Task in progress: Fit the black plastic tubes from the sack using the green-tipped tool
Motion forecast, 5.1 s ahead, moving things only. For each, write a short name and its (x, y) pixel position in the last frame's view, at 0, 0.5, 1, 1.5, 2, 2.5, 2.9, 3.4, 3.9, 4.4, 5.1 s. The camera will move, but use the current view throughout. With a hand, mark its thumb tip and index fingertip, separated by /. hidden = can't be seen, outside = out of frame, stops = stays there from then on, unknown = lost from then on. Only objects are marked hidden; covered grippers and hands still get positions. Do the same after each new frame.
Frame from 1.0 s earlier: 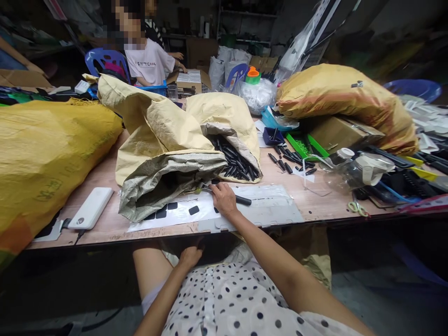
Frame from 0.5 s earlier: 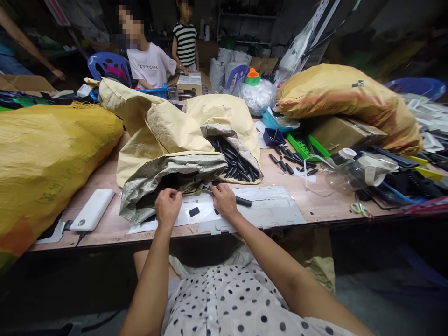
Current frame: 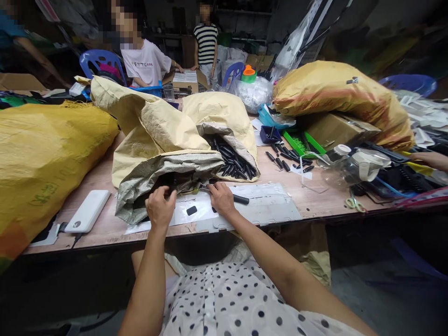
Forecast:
small green-tipped hammer with black handle: (224, 194) (226, 197) (213, 217) (217, 215) (222, 190) stops
black plastic tube: (169, 191) (187, 208) (184, 209) (184, 209) (188, 209) (194, 228) hidden hidden hidden hidden hidden
left hand: (172, 192)/(170, 190) (184, 211)/(185, 207) (185, 212)/(185, 209) (185, 212)/(186, 208) (184, 213)/(186, 209) (192, 229)/(194, 227) (207, 246)/(209, 242) (199, 242)/(200, 241) (164, 204)/(165, 207) (159, 187)/(156, 190) (159, 191)/(159, 191)
right hand: (211, 191)/(206, 187) (213, 192)/(206, 186) (199, 213)/(187, 205) (204, 211)/(192, 202) (210, 187)/(204, 184) stops

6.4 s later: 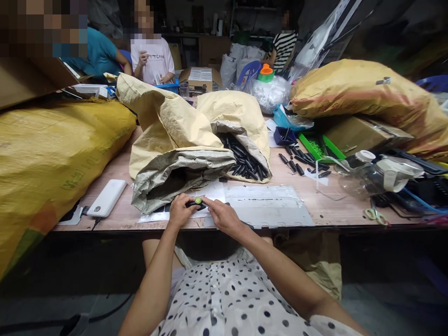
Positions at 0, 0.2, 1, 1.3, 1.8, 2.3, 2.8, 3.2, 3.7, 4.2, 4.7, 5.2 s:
small green-tipped hammer with black handle: (224, 214) (222, 214) (230, 199) (232, 196) (231, 195) (230, 194) (230, 194) (230, 194) (230, 194) (231, 195) (232, 212) (225, 220)
black plastic tube: (195, 203) (192, 203) (195, 205) (195, 206) (217, 249) hidden hidden hidden hidden hidden hidden hidden
black plastic tube: hidden hidden hidden hidden hidden hidden hidden hidden (182, 194) (200, 206) stops
left hand: (196, 205)/(196, 202) (197, 204)/(196, 203) (195, 206)/(196, 203) (195, 207)/(196, 203) (219, 253)/(219, 251) (212, 249)/(214, 249) (183, 174)/(182, 174) (184, 176)/(180, 177) (185, 191)/(186, 189) (198, 207)/(201, 202) (197, 208)/(199, 198) (198, 209)/(199, 194)
right hand: (209, 209)/(199, 198) (207, 210)/(196, 198) (217, 193)/(211, 186) (220, 191)/(214, 186) (218, 192)/(214, 187) (218, 192)/(214, 187) (217, 192)/(214, 188) (217, 192)/(214, 189) (217, 192)/(213, 187) (218, 191)/(214, 186) (220, 203)/(212, 192) (212, 213)/(201, 201)

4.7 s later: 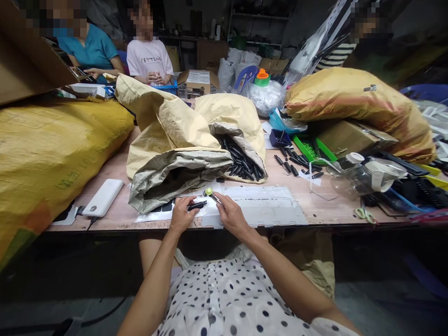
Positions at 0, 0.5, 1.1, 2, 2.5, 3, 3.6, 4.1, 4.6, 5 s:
small green-tipped hammer with black handle: (230, 212) (222, 220) (222, 219) (228, 191) (228, 190) (228, 192) (228, 191) (228, 192) (231, 192) (231, 211)
black plastic tube: (197, 205) (195, 205) (194, 206) (198, 205) (214, 242) hidden hidden hidden hidden hidden
left hand: (195, 208)/(197, 198) (195, 209)/(196, 195) (199, 206)/(196, 206) (196, 206)/(195, 206) (211, 244)/(213, 245) (212, 248)/(211, 250) unknown
right hand: (218, 204)/(209, 193) (209, 213)/(199, 202) (209, 212)/(198, 201) (218, 188)/(211, 183) (216, 190)/(212, 185) (216, 189)/(212, 184) (216, 189)/(212, 185) (215, 189)/(212, 185) (217, 187)/(213, 183) (216, 202)/(209, 193)

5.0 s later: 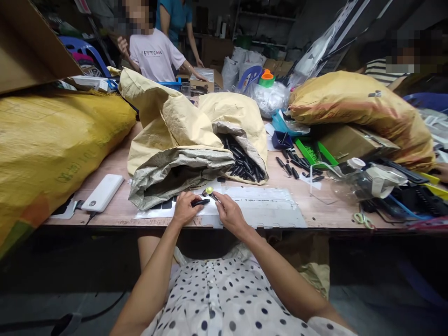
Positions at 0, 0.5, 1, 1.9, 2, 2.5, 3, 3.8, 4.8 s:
small green-tipped hammer with black handle: (230, 211) (227, 217) (233, 215) (231, 194) stops
black plastic tube: (199, 203) (198, 204) (200, 202) (211, 236) (213, 246) hidden hidden hidden hidden
left hand: (201, 205)/(202, 201) (202, 205)/(202, 203) (201, 205)/(203, 202) (210, 236)/(213, 233) (212, 249)/(215, 245) (208, 254)/(211, 248) (169, 188)/(168, 186) unknown
right hand: (216, 202)/(209, 192) (214, 209)/(204, 199) (220, 206)/(211, 196) (218, 190)/(214, 184) stops

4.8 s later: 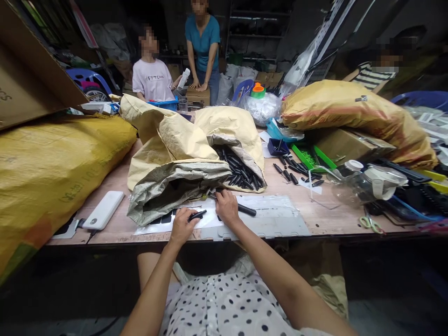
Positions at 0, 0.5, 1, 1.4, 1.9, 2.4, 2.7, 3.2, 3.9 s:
small green-tipped hammer with black handle: (231, 203) (231, 204) (231, 204) (228, 218) (225, 222) (231, 214) (230, 208) stops
left hand: (195, 217)/(198, 213) (196, 214)/(198, 209) (196, 214)/(198, 211) (197, 214)/(200, 210) (196, 212)/(199, 209) (196, 213)/(199, 209) (196, 213)/(199, 210) (195, 209)/(197, 211) (210, 264)/(210, 262)
right hand: (218, 199)/(214, 196) (217, 199)/(214, 195) (218, 198)/(214, 194) (212, 210)/(205, 204) (208, 216)/(202, 210) (214, 207)/(209, 201) (216, 202)/(211, 198) (213, 203)/(211, 199) (213, 204)/(211, 201)

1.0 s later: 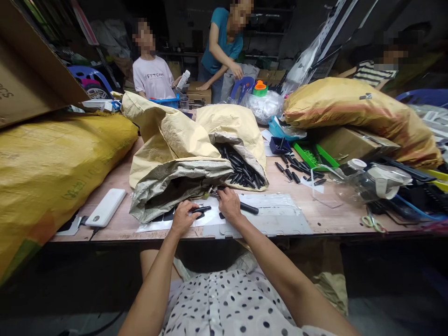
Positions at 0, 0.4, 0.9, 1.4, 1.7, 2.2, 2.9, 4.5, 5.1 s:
small green-tipped hammer with black handle: (232, 202) (229, 216) (227, 219) (232, 212) (232, 206) stops
left hand: (198, 212)/(200, 208) (199, 211)/(201, 207) (198, 209)/(201, 207) (198, 210)/(200, 207) (197, 210)/(201, 207) (197, 207)/(199, 209) (212, 261)/(211, 259) unknown
right hand: (220, 196)/(215, 192) (213, 207)/(207, 202) (209, 213)/(204, 207) (216, 205)/(211, 199) (218, 199)/(213, 195) (215, 201)/(212, 197) stops

